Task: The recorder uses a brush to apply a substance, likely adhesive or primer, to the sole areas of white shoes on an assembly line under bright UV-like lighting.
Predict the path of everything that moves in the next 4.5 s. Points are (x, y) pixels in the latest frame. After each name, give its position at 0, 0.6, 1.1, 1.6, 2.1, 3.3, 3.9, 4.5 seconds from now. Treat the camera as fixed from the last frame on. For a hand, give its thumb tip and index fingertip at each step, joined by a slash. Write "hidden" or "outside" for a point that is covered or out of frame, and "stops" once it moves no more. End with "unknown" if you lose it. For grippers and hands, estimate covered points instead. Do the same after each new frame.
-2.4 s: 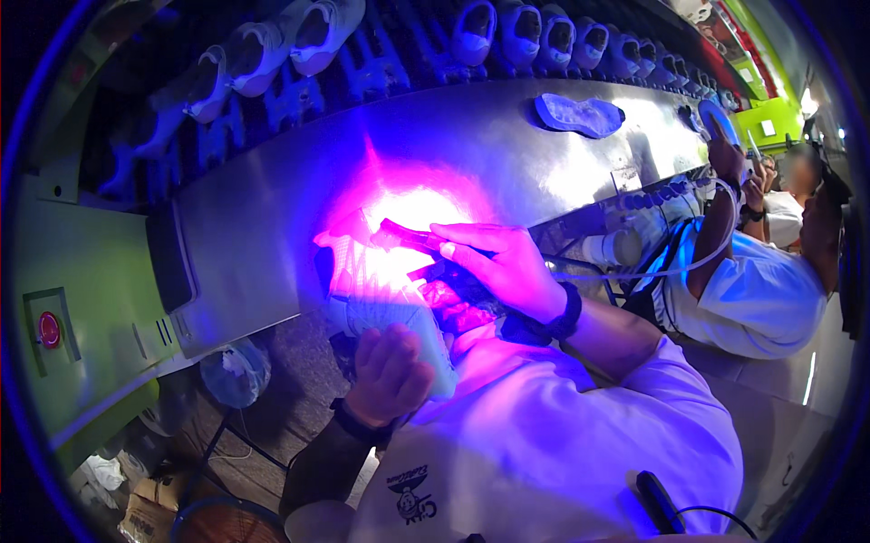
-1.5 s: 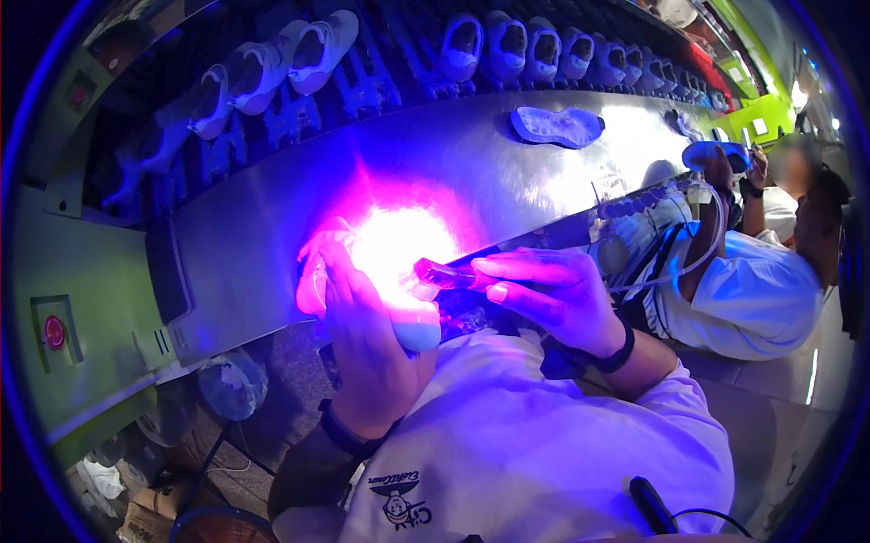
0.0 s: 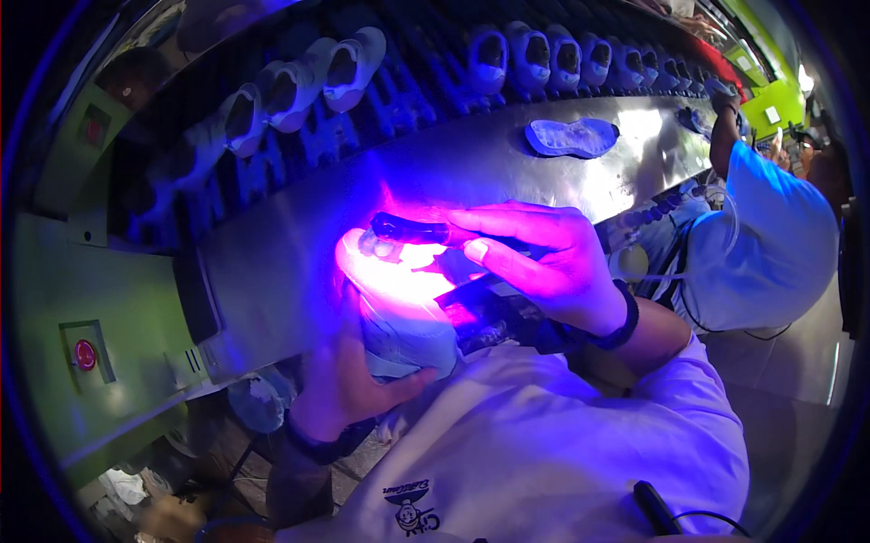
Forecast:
black-handled adhesive brush: (424, 233) (447, 273) (444, 263) (456, 301) (453, 276) (458, 265) (530, 154) (540, 159)
white knit shoe: (397, 310) (378, 303) (382, 319) (350, 304) (355, 302) (386, 330) (460, 45) (412, 66)
left hand: (426, 378)/(356, 289) (409, 367)/(349, 273) (407, 376)/(332, 271) (336, 320)/(293, 259) (298, 298)/(315, 267) (312, 353)/(358, 318) (463, 56)/(435, 24) (410, 75)/(393, 48)
right hand: (476, 256)/(454, 218) (480, 301)/(467, 269) (484, 292)/(472, 254) (493, 318)/(476, 287) (499, 298)/(489, 264) (491, 282)/(471, 254) (542, 178)/(539, 159) (551, 186)/(544, 169)

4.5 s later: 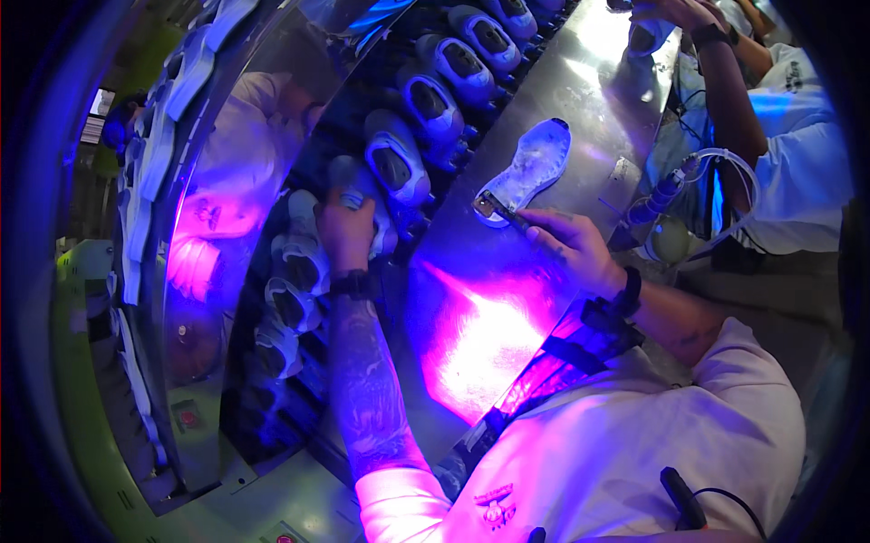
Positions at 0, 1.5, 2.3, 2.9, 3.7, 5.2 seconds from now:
black-handled adhesive brush: (507, 214) (509, 220) (446, 406) (462, 395) (475, 431) (445, 408)
white knit shoe: (360, 201) (291, 347) stops
white knit shoe: (396, 160) (547, 441) (459, 456) (473, 437) (466, 451) (373, 475)
left hand: (367, 201)/(337, 188) (588, 434)/(562, 407) (528, 456)/(482, 472) (531, 475)/(523, 477) (525, 466)/(495, 481) (420, 449)/(339, 441)
right hand: (530, 235)/(518, 217) (526, 239)/(514, 215) (471, 408)/(455, 390) (482, 403)/(472, 385) (497, 436)/(480, 421) (466, 416)/(447, 401)

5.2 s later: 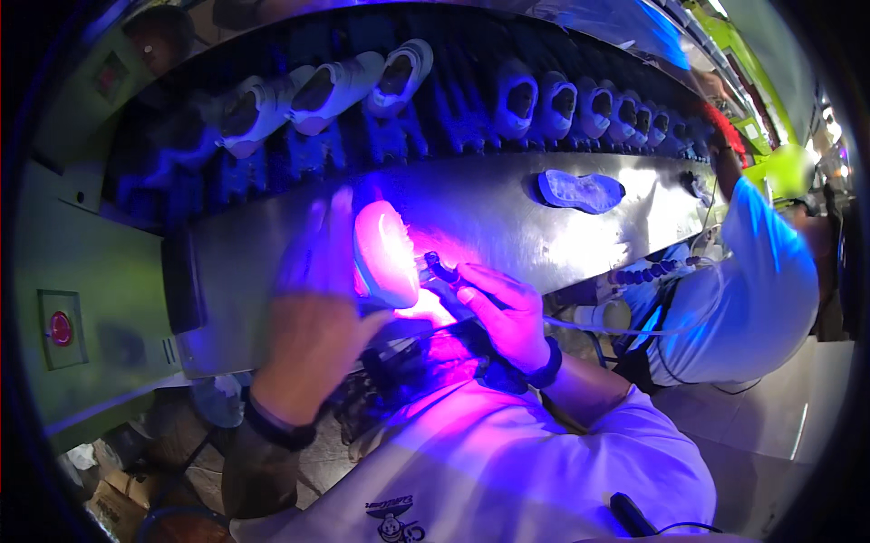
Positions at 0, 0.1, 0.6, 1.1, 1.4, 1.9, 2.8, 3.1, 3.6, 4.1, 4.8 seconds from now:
black-handled adhesive brush: (449, 276) (433, 277) (442, 283) (449, 324) (465, 343) (446, 347) (474, 322) (483, 333) (482, 344) (527, 225) (534, 212)
white knit shoe: (383, 258) (354, 267) (388, 342) (377, 339) (385, 348) (355, 339) (364, 323) (382, 347) (392, 371) (407, 224) (448, 56)
left hand: (388, 300)/(338, 200) (367, 322)/(325, 231) (406, 423)/(344, 323) (406, 422)/(335, 304) (410, 420)/(335, 302) (364, 383)/(302, 295) (325, 365)/(306, 310) (351, 388)/(374, 357) (372, 373)/(429, 357) (396, 219)/(393, 185) (473, 58)/(453, 28)
right hand: (463, 297)/(460, 268) (457, 298)/(452, 266) (491, 313)/(475, 271) (478, 358)/(471, 322) (487, 373)/(484, 341) (481, 370)/(470, 337) (519, 343)/(514, 328) (539, 338)/(536, 322) (516, 356)/(511, 330) (527, 250)/(524, 223) (540, 236)/(536, 215)

